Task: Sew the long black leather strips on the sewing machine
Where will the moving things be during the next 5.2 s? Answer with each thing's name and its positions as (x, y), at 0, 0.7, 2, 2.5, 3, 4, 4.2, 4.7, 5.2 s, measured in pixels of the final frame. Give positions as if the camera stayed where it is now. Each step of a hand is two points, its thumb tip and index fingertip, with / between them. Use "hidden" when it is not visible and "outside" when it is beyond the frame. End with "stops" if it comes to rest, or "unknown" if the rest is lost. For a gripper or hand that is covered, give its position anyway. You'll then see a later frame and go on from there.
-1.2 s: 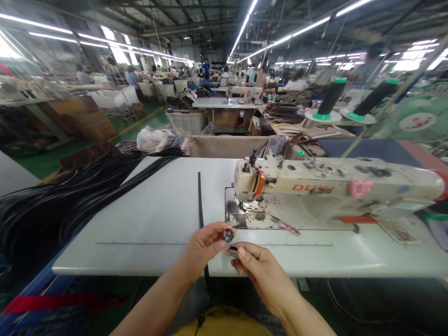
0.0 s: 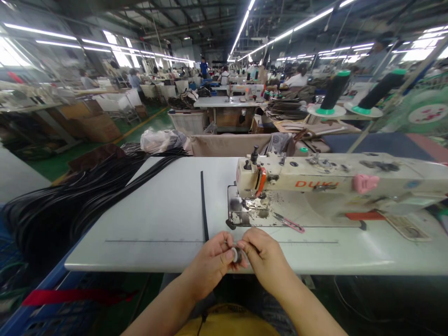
metal bobbin with black thread: (235, 254) (215, 314) (220, 268) hidden hidden (228, 245) (227, 250) (238, 234) (242, 242)
left hand: (237, 252)/(234, 248) (199, 316)/(228, 313) (218, 262)/(228, 266) unknown
right hand: (240, 239)/(248, 259) (254, 236)/(255, 230) (348, 191)/(339, 204) (383, 174)/(380, 179) (329, 155)/(325, 159) (327, 155)/(324, 159) (332, 159)/(330, 163) (332, 155)/(327, 158) (340, 156)/(337, 158)

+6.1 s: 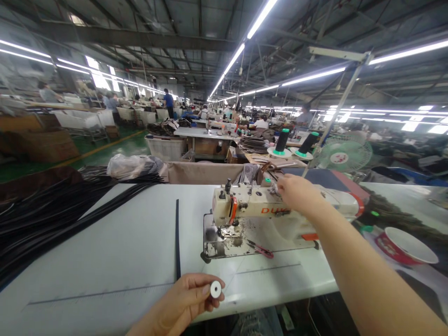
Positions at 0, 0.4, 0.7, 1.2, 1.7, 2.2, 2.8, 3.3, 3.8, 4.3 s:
metal bobbin with black thread: (216, 289) (212, 292) (211, 297) (199, 296) (200, 303) (198, 297) (175, 330) (174, 334) (173, 335) (200, 319)
pink thread snips: (261, 249) (261, 249) (261, 249) (261, 249) (261, 249) (261, 249) (257, 249) (296, 217) (282, 198) (273, 219)
left hand: (214, 286)/(221, 284) (212, 288)/(218, 286) (209, 294)/(217, 289) (197, 297)/(205, 287) (197, 302)/(204, 289) (195, 299)/(203, 293) (172, 327)/(184, 327) (171, 328)/(181, 330) (169, 329)/(181, 330) (197, 315)/(205, 311)
right hand: (283, 187)/(282, 189) (285, 188)/(282, 188) (280, 186)/(278, 186) (284, 185)/(287, 186) (279, 184)/(277, 185) (280, 189)/(277, 191) (261, 254)/(259, 248) (297, 223)/(295, 224) (285, 201)/(289, 208) (275, 222)/(276, 230)

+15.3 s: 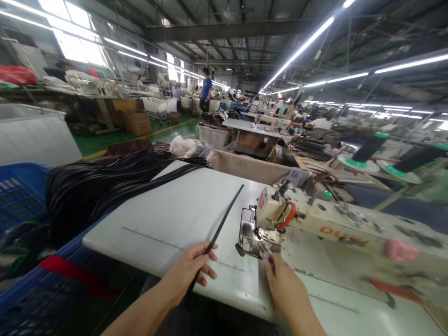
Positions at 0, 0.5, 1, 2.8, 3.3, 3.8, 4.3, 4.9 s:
pink thread snips: (267, 254) (255, 242) (257, 238) hidden hidden (227, 261) (221, 269) hidden
long black leather strip: (216, 235) (210, 239) (214, 239) hidden hidden (219, 241) (220, 246) (229, 240)
right hand: (267, 260)/(268, 261) (257, 245)/(261, 251) (258, 240)/(260, 243) unknown

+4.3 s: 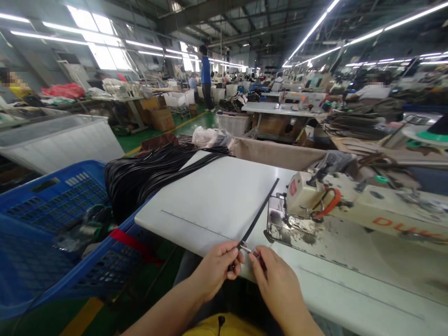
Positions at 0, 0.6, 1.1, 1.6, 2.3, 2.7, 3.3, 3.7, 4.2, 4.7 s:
pink thread snips: (251, 253) hidden hidden (257, 246) (248, 242) hidden hidden hidden hidden hidden
long black leather strip: (249, 231) (257, 226) (260, 222) (250, 229) (248, 228) (245, 229) (277, 231) (287, 231) (284, 229) (286, 227)
left hand: (244, 246)/(245, 255) (248, 249)/(252, 260) (252, 256)/(254, 263) (241, 243)/(247, 250) (244, 243)/(245, 250) (242, 239)/(244, 240) (271, 249)/(281, 243) (267, 248)/(268, 222) (281, 246)/(281, 219) (277, 237)/(280, 221)

